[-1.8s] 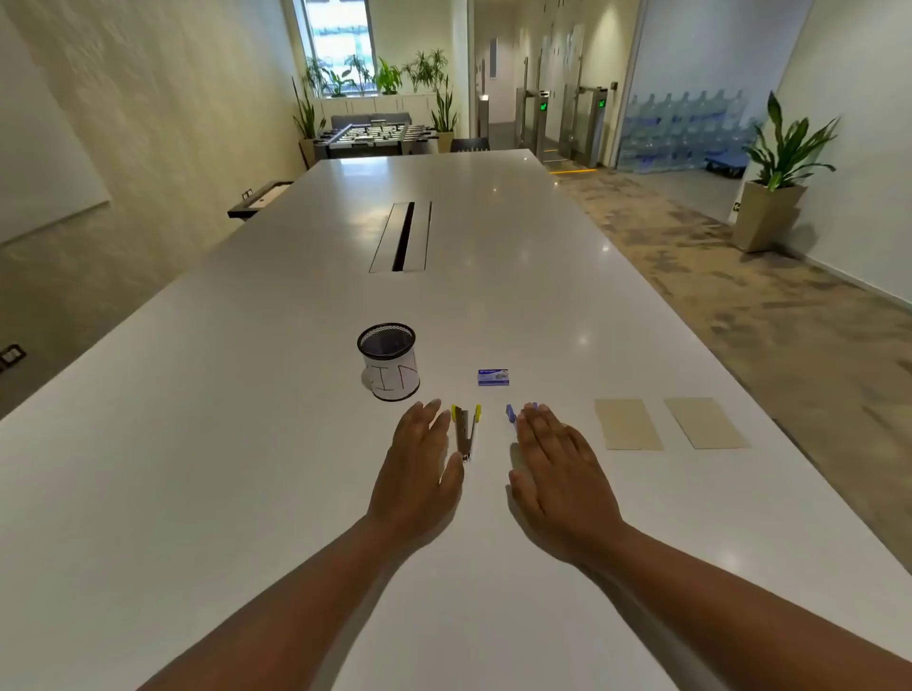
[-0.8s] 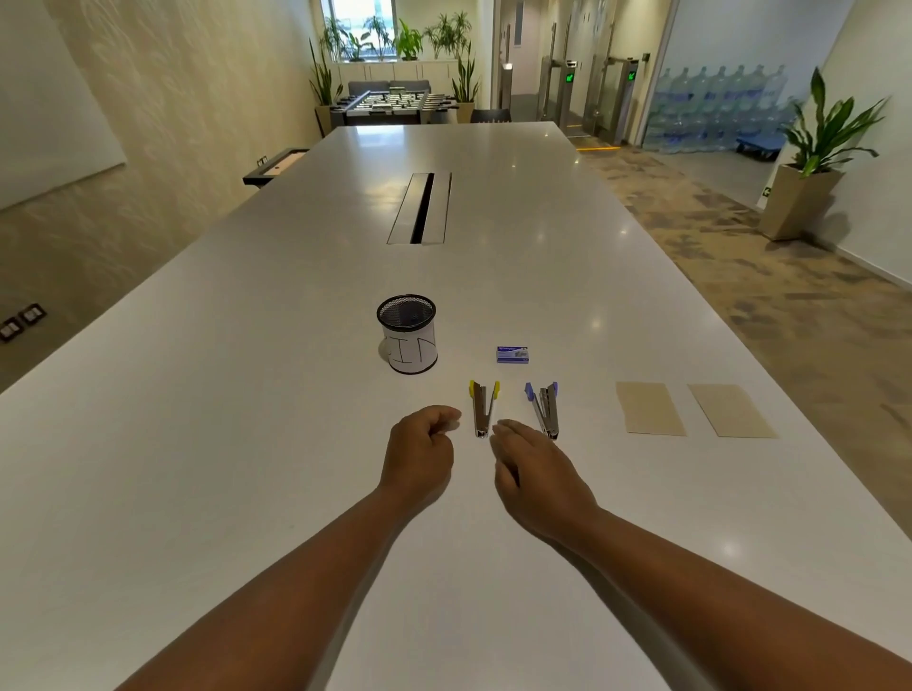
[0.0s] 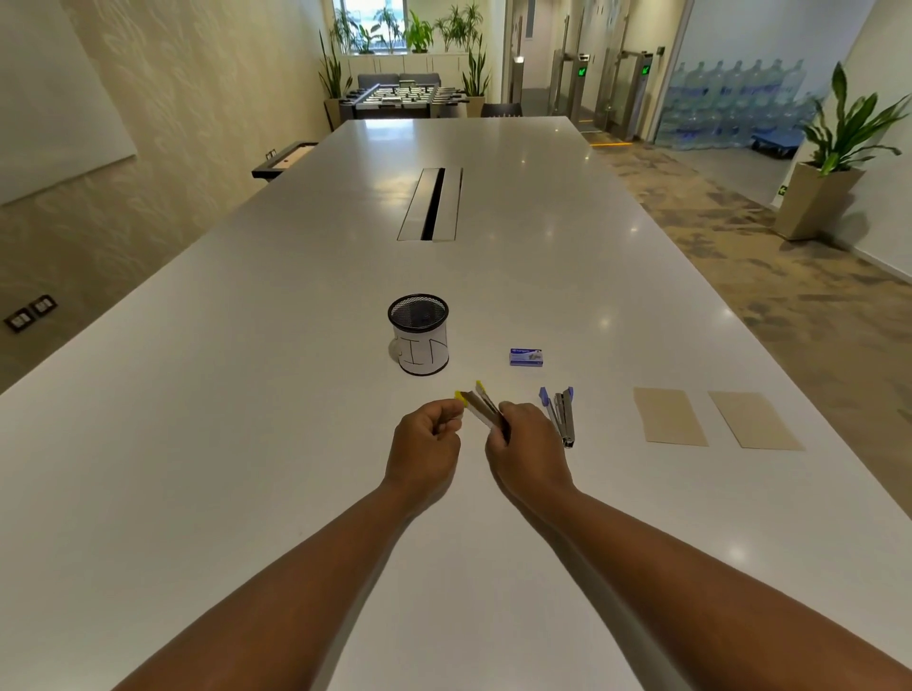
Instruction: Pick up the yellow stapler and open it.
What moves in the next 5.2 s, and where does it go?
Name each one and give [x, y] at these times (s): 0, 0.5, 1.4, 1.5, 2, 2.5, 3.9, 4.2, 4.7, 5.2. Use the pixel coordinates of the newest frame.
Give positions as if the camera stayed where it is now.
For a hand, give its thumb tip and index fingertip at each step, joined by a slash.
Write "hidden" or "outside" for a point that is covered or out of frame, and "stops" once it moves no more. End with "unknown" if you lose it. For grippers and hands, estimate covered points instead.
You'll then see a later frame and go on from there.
yellow stapler: [486, 409] [483, 412] [504, 431] [506, 428] [504, 429] [507, 436] [510, 440] [500, 436] [503, 450] [504, 460]
left hand: [446, 438]/[461, 406] [444, 434]/[444, 394] [500, 399]/[500, 405] [504, 399]/[504, 406] [478, 396]/[493, 416] [485, 397]/[496, 422] [477, 401]/[491, 426] [473, 391]/[488, 406] [461, 392]/[477, 400] [458, 395]/[473, 393]
right hand: [502, 427]/[501, 436] [487, 421]/[496, 433] [514, 418]/[503, 440] [508, 415]/[502, 437] [501, 414]/[503, 441] [504, 413]/[506, 438] [521, 411]/[519, 430] [514, 411]/[517, 432] [518, 445]/[529, 448] [522, 476]/[522, 486]

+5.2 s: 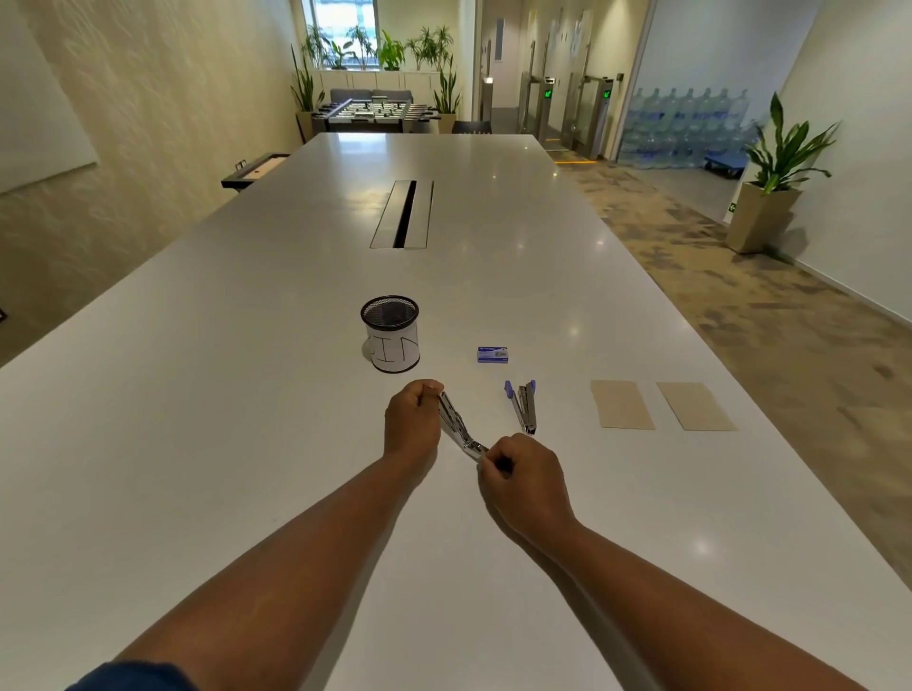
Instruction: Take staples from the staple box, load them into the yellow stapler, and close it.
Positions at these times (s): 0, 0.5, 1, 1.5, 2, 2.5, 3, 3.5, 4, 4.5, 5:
left hand: [428, 388]/[442, 387] [443, 395]/[447, 391] [460, 404]/[470, 399] [460, 401]/[468, 405] [461, 402]/[470, 405] [463, 400]/[470, 411] [474, 400]/[470, 403] [474, 401]/[467, 392] [475, 398]/[470, 392] [469, 390]/[471, 399] [469, 361]/[467, 353]
right hand: [488, 461]/[487, 470] [486, 467]/[492, 477] [465, 446]/[480, 433] [463, 444]/[464, 397] [464, 445]/[468, 408] [471, 444]/[474, 420] [472, 437]/[471, 413] [476, 437]/[475, 433] [471, 440]/[473, 432] [481, 423]/[477, 410] [529, 341]/[521, 340]

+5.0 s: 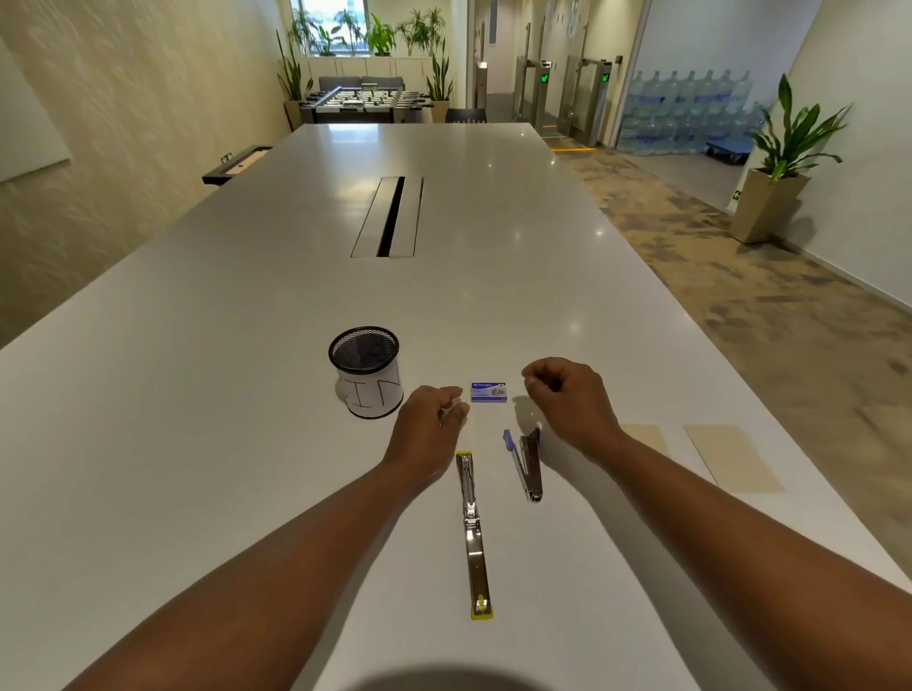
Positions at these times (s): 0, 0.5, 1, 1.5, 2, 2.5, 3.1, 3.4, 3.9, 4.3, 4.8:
left hand: [461, 405]/[458, 392] [495, 396]/[477, 371] [481, 393]/[479, 379] stops
right hand: [531, 382]/[522, 381] [505, 401]/[506, 377] [499, 401]/[498, 377] [504, 400]/[501, 388] [523, 391]/[509, 387] [511, 386]/[508, 389] [509, 389]/[508, 389] [510, 388]/[512, 392] [517, 396]/[520, 403] [509, 406]/[502, 413] [526, 385]/[520, 391]

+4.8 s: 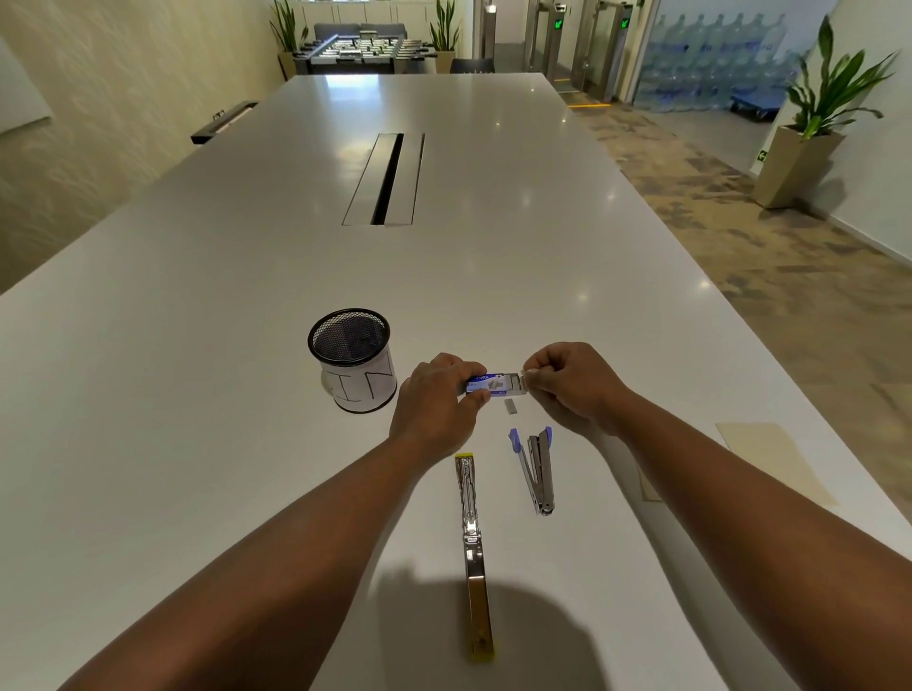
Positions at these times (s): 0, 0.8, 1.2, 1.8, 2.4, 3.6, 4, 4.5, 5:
left hand: [483, 389]/[485, 369] [484, 386]/[485, 369] [484, 387]/[484, 367] [487, 389]/[477, 355] [473, 378]/[479, 378] [463, 484]/[474, 481] [455, 476]/[467, 478] [459, 480]/[470, 480] [462, 492]/[472, 486]
right hand: [535, 375]/[529, 382] [510, 379]/[509, 385] [517, 383]/[509, 384] [520, 414]/[514, 400] [512, 403]/[509, 392] [464, 528]/[466, 531] stops

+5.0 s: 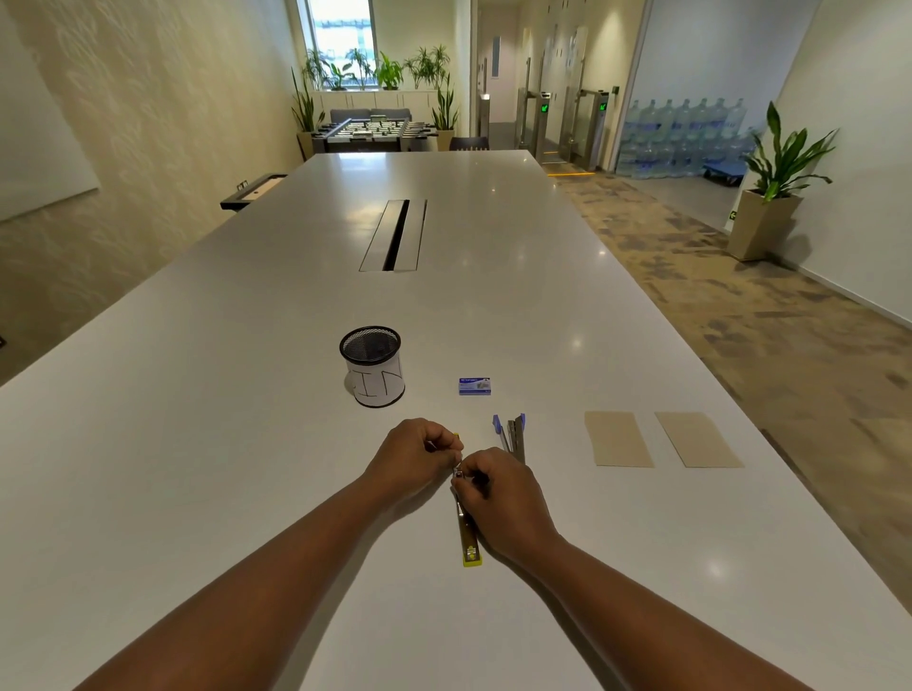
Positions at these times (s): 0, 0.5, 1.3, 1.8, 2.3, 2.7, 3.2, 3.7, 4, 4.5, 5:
yellow stapler: [463, 502] [463, 500] [464, 500] [462, 501] [463, 501] [462, 501] [462, 498] [461, 500] [463, 500] [461, 472] [458, 443]
right hand: [457, 478]/[462, 481] [455, 477]/[460, 482] [456, 479]/[459, 483] [457, 478]/[462, 483] [458, 477]/[461, 483] [457, 478]/[462, 482] [463, 463]/[455, 466] [451, 466]/[458, 473] [445, 475]/[462, 474] [460, 503]/[467, 474] [452, 458]/[459, 425]

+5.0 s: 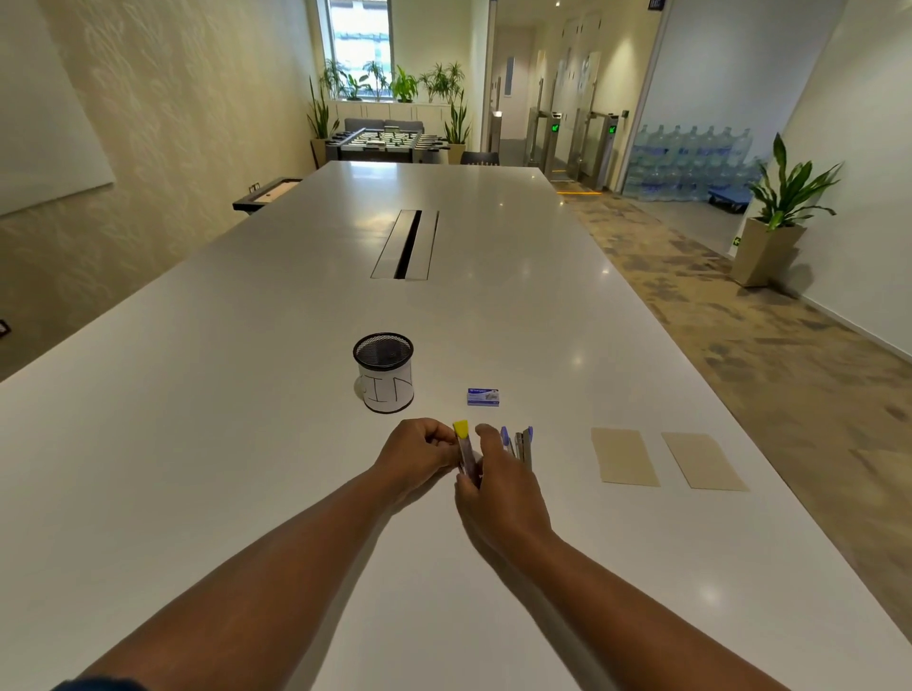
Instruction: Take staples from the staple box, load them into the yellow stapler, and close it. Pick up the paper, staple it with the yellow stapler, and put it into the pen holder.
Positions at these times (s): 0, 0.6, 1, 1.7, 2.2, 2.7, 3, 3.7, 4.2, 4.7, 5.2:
yellow stapler: [466, 453] [463, 452] [457, 459] [448, 460] [447, 468] [446, 463] [469, 461] [683, 446] [702, 448] [682, 435] [578, 397]
beige paper sheet: [624, 456] [624, 456] [624, 456] [624, 456] [624, 456] [624, 456] [624, 456] [624, 456] [634, 456] [596, 410] [513, 403]
left hand: [465, 456]/[462, 448] [460, 408]/[457, 452] [439, 420]/[455, 444] [446, 409]/[447, 450] [442, 421]/[441, 452] [431, 425]/[441, 444] [440, 433]/[445, 452] [635, 479]/[622, 428] [632, 475]/[620, 451] [602, 418]/[601, 398] [520, 416]/[525, 399]
right hand: [461, 467]/[470, 435] [467, 472]/[464, 463] [445, 459]/[452, 459] [440, 468]/[452, 467] [439, 471]/[455, 479] [437, 470]/[456, 472] [459, 470]/[470, 461] [669, 448]/[664, 462] [680, 451]/[678, 454] [646, 415]/[634, 429] [535, 402]/[534, 406]

